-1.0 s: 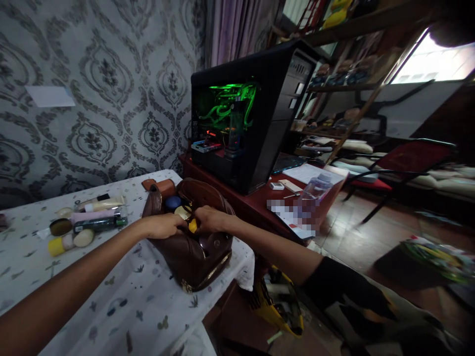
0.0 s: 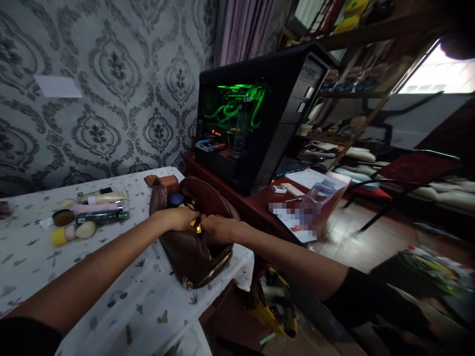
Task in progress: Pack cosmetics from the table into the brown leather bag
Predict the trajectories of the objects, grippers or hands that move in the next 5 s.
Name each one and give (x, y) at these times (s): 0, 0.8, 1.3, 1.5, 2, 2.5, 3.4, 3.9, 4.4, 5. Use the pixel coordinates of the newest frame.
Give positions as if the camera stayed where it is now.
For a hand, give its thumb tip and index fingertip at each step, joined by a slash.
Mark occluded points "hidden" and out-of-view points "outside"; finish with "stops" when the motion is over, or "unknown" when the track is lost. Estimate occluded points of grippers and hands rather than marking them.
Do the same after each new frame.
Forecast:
brown leather bag: (196, 239) (194, 238) (194, 228) (193, 225) (195, 223) (193, 226) (196, 234) (195, 234) (195, 233) (200, 230)
left hand: (194, 230)/(198, 222) (194, 227)/(198, 220) (208, 240)/(203, 244) (207, 235)/(204, 241) (200, 239)/(203, 232) (200, 248)/(206, 225) (189, 252)/(198, 227) (188, 253)/(198, 227) (190, 253)/(198, 226) (194, 254)/(199, 223)
right hand: (203, 243)/(199, 221) (199, 237)/(199, 214) (226, 263)/(218, 262) (243, 265)/(212, 262) (253, 268)/(216, 255) (240, 265)/(215, 259) (209, 246)/(197, 222) (205, 242)/(197, 215) (204, 235)/(197, 227) (197, 227)/(193, 229)

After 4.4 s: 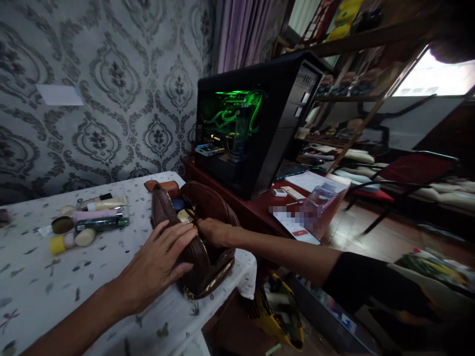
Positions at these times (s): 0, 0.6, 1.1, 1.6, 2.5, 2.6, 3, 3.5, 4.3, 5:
small jar with dark green lid: hidden outside outside outside outside outside outside outside outside (13, 289)
small bottle with yellow cap: (62, 242) (62, 242) (62, 242) (65, 249) (70, 260) (73, 259) (70, 266) (67, 253) stops
brown leather bag: (196, 239) (199, 237) (206, 233) (196, 236) (191, 237) stops
left hand: (190, 262)/(199, 233) (194, 262)/(199, 230) (162, 273)/(162, 232) (79, 241)/(70, 224) (62, 245)/(74, 243) (65, 248)/(75, 247) (77, 274)/(77, 261) (28, 255)/(28, 244) outside (1, 256)/(5, 280)
right hand: (205, 242)/(197, 233) (198, 233)/(193, 235) (203, 230)/(195, 230) (193, 220)/(191, 219) (87, 268)/(81, 254) (87, 267)/(83, 251) (77, 278)/(75, 254) (83, 274)/(78, 255) (83, 276)/(74, 268) (84, 277)/(75, 272)

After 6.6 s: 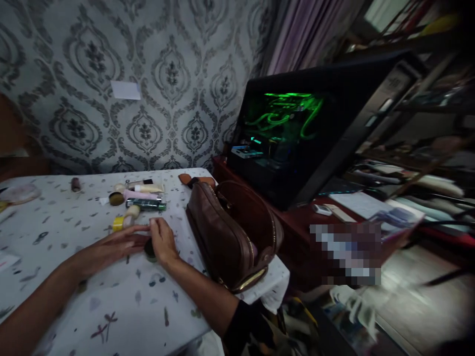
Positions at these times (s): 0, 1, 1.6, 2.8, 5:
small jar with dark green lid: (150, 250) (147, 261) (222, 193) (249, 230) (237, 241)
left hand: (135, 242)/(148, 228) (147, 219)/(159, 223) (215, 231)/(218, 211) (247, 279)/(257, 272) unknown
right hand: (151, 221)/(147, 225) (143, 277)/(144, 252) (214, 201)/(215, 181) (250, 240)/(240, 228) (286, 281)/(258, 260)

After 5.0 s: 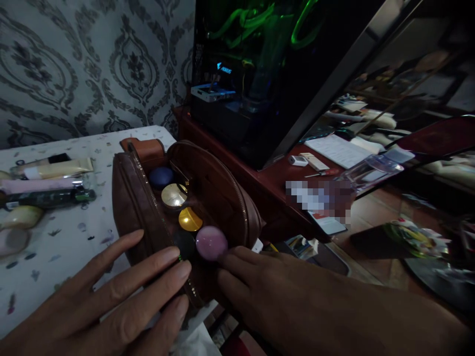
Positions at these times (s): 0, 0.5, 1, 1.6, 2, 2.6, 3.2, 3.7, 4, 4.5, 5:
brown leather bag: (186, 220) (182, 220) (181, 228) (186, 235) (173, 227) (180, 228) (182, 235) stops
right hand: (254, 295)/(211, 278) (221, 271)/(202, 262) (209, 253)/(191, 240) (199, 258)/(176, 249) (187, 262)/(182, 263) (188, 211)/(169, 212) (28, 256)/(16, 246) (64, 242)/(55, 230) (65, 240)/(58, 228) (34, 247)/(30, 235) outside

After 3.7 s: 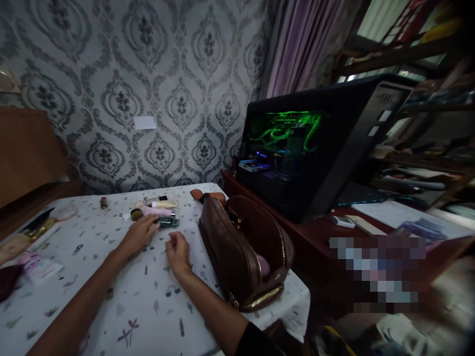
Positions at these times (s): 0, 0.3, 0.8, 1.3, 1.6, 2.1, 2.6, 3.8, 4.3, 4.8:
round clear pink powder jar: (65, 212) (65, 212) (65, 212) (65, 212) (65, 212) (65, 212) hidden (83, 224) (98, 236) (108, 258)
left hand: (156, 224)/(157, 218) (134, 215)/(143, 215) (109, 213)/(121, 217) (117, 214)/(125, 218) (117, 215)/(127, 218) (106, 210)/(102, 208) (75, 212)/(66, 207) (89, 209)/(85, 208) (95, 223)/(89, 232) (98, 223)/(101, 235)
right hand: (167, 244)/(165, 235) (167, 243)/(165, 235) (155, 242)/(153, 235) (146, 249)/(142, 250) (145, 255)/(138, 244) (146, 253)/(138, 252) stops

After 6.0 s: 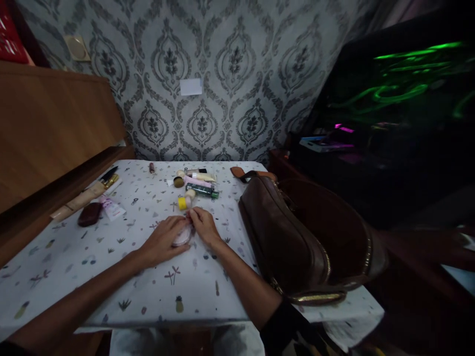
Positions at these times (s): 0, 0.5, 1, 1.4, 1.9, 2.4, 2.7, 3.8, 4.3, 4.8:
round clear pink powder jar: (183, 233) (193, 226) (202, 222) (208, 219) (210, 222) (210, 224) (211, 225) (220, 231) (237, 228) (370, 230)
brown leather bag: (304, 239) (304, 239) (304, 239) (304, 239) (304, 239) (304, 239) (304, 239) (304, 239) (304, 239) (298, 251)
left hand: (189, 244)/(192, 223) (199, 230)/(199, 212) (201, 215)/(204, 204) (215, 219)/(210, 201) (220, 232)/(209, 204) (219, 236)/(210, 206) (218, 239)/(211, 208) (221, 238)/(220, 223) (223, 224)/(227, 208) (278, 250)/(326, 240)
right hand: (190, 210)/(185, 217) (194, 204)/(188, 212) (206, 201)/(198, 203) (212, 198)/(207, 199) (218, 196)/(210, 199) (210, 210)/(209, 215) (209, 222)/(208, 214) (219, 240)/(216, 222) (240, 240)/(237, 218) (358, 240)/(371, 211)

